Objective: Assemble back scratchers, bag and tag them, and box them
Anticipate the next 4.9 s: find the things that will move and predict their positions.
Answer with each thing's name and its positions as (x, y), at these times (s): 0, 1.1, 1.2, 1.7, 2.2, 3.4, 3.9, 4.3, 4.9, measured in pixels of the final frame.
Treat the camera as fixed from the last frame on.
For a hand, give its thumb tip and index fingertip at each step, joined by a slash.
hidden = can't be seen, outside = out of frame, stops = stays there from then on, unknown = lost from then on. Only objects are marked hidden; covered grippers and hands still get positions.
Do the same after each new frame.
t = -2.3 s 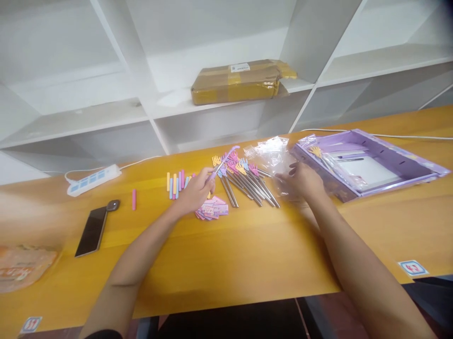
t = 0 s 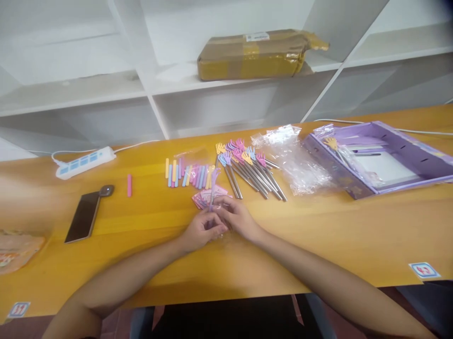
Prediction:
purple back scratcher: (212, 195) (223, 210) (222, 211) (224, 209) (213, 202) (199, 198) (197, 199) (197, 197) (196, 192)
clear plastic bag: (200, 179) (167, 180) (168, 179) (170, 179) (167, 185) (182, 186) (188, 187) (188, 190) (192, 189)
left hand: (227, 228)/(218, 233) (188, 191)/(191, 199) (191, 193)/(194, 201) (204, 204)/(204, 204) (201, 200)/(204, 204) (200, 196)/(206, 198) (216, 215)/(220, 218) (220, 218)/(220, 224) (216, 213)/(220, 212)
right hand: (212, 208)/(213, 207) (230, 216)/(222, 217) (229, 217)/(222, 220) (231, 215)/(222, 201) (234, 207)/(232, 190) (230, 222)/(230, 214) (225, 224)/(222, 213) (227, 226)/(219, 209) (232, 223)/(219, 223)

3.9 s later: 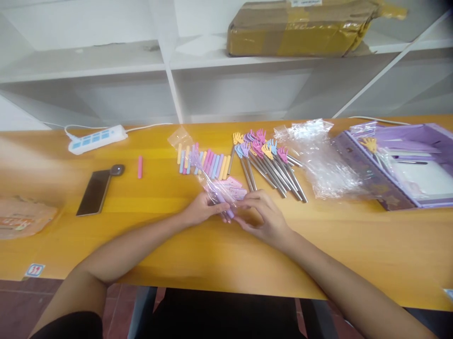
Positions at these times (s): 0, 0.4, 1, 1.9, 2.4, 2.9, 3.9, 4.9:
purple back scratcher: (211, 187) (211, 185) (209, 180) (216, 185) (216, 188) (217, 190) (220, 192) (223, 237)
clear plastic bag: (202, 174) (202, 177) (206, 177) (211, 178) (209, 179) (210, 180) (213, 181) (223, 237)
left hand: (230, 206)/(232, 210) (234, 211)/(232, 216) (230, 204)/(233, 204) (236, 219)/(233, 215) (237, 222)/(235, 218) (238, 222)/(236, 216) (236, 221)/(242, 212) (214, 184)/(212, 185)
right hand: (238, 217)/(238, 205) (240, 220)/(235, 201) (245, 217)/(232, 215) (239, 216)/(239, 214) (237, 215)/(239, 204) (237, 213)/(244, 221) (240, 211)/(242, 228) (239, 217)/(243, 220)

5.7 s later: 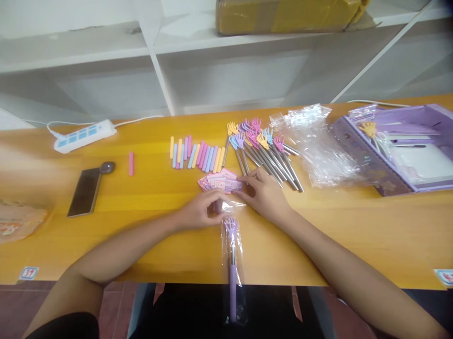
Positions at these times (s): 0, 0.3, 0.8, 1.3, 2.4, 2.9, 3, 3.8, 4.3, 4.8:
purple paper tag: (233, 186) (234, 186) (236, 187) (240, 181) (231, 196) (227, 204) (227, 204) (231, 206) stops
left hand: (226, 215)/(231, 207) (227, 213)/(230, 205) (220, 198)/(218, 200) (218, 196)/(224, 200) (212, 196)/(227, 190) (214, 197)/(230, 190) (214, 197)/(230, 190) (227, 211)/(235, 197) (230, 210)/(233, 206) (230, 210)/(229, 208)
right hand: (236, 190)/(238, 179) (236, 189)/(241, 184) (240, 185)/(243, 184) (247, 178)/(252, 181) (241, 193)/(237, 192) (239, 203)/(230, 202) (240, 203)/(231, 203) (241, 202)/(238, 201) (237, 215)/(234, 211) (231, 210)/(227, 200)

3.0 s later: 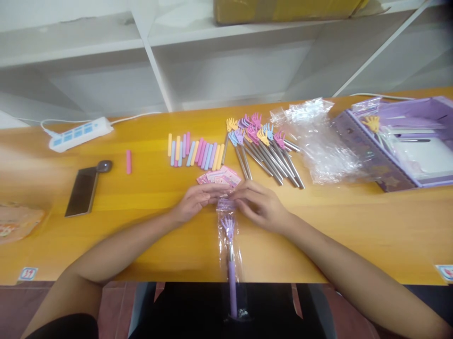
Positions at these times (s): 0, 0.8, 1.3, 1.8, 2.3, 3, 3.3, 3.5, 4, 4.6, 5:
purple back scratcher: (231, 264) (233, 265) (233, 265) (231, 265) (231, 267) (219, 276) (230, 270) (353, 155) (369, 138) (391, 135) (391, 135)
clear plastic bag: (231, 257) (232, 257) (233, 258) (231, 258) (231, 260) (218, 268) (231, 263) (372, 145) (368, 134) (389, 132) (389, 132)
purple paper tag: (226, 202) (230, 204) (229, 205) (231, 203) (232, 207) (213, 210) (228, 206) outside (362, 108) (377, 102) (377, 102)
left hand: (213, 195)/(229, 188) (227, 209)/(235, 195) (229, 209)/(233, 204) (230, 208)/(228, 206) (228, 212)/(231, 207) (223, 217)/(219, 210) (212, 195)/(224, 197) (212, 195)/(223, 199) (217, 198)/(226, 201) (218, 202)/(226, 212) (205, 188)/(209, 194)
right hand: (239, 202)/(230, 201) (240, 200)/(237, 200) (236, 214)/(233, 209) (231, 209)/(227, 198) (238, 213)/(225, 195) (220, 251)/(220, 242) (224, 268)/(227, 259) (323, 163)/(324, 164) (383, 138)/(378, 138) (319, 141)/(313, 140) (284, 155)/(288, 161)

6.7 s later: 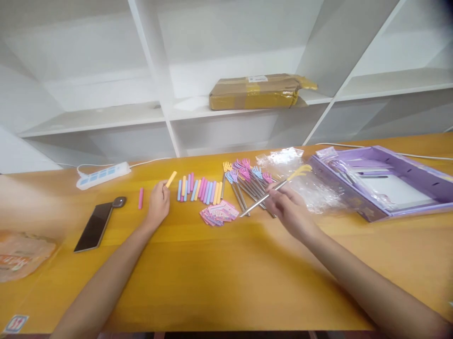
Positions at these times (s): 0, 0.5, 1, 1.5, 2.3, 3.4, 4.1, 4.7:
yellow handle grip: (171, 180) (223, 221) (223, 220) (222, 218) (219, 218) (208, 215) (209, 218) (212, 220)
metal scratcher rod with yellow claw: (273, 192) (266, 208) (270, 210) (271, 209) (268, 215) (246, 209) (242, 215) (238, 219)
left hand: (166, 186)/(171, 186) (214, 223)/(218, 225) (212, 220)/(217, 225) (214, 220)/(219, 223) (213, 222)/(221, 218) (211, 217)/(213, 219) (213, 220)/(214, 221) (217, 223)/(218, 220)
right hand: (269, 188)/(268, 194) (270, 195)/(268, 207) (272, 197)/(266, 209) (271, 198)/(265, 209) (270, 209)/(257, 215) (261, 204)/(258, 208) (255, 213)/(253, 217) (245, 218)/(247, 222)

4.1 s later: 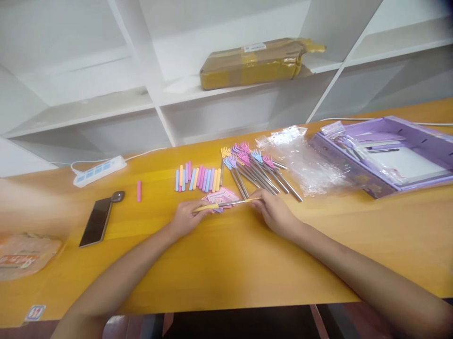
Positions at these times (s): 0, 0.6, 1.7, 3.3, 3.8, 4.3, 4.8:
yellow handle grip: (207, 207) (211, 209) (174, 153) (101, 138) (101, 139) (155, 141) (205, 159)
metal scratcher rod with yellow claw: (241, 202) (237, 206) (233, 145) (279, 94) (277, 98) (279, 105) (235, 150)
left hand: (211, 209)/(213, 210) (215, 211)/(217, 208) (164, 159)/(160, 158) (97, 148)/(100, 141) (97, 152)/(102, 139) (141, 153)/(152, 141) (197, 165)/(207, 161)
right hand: (254, 198)/(252, 203) (244, 204)/(246, 208) (266, 137)/(265, 140) unknown

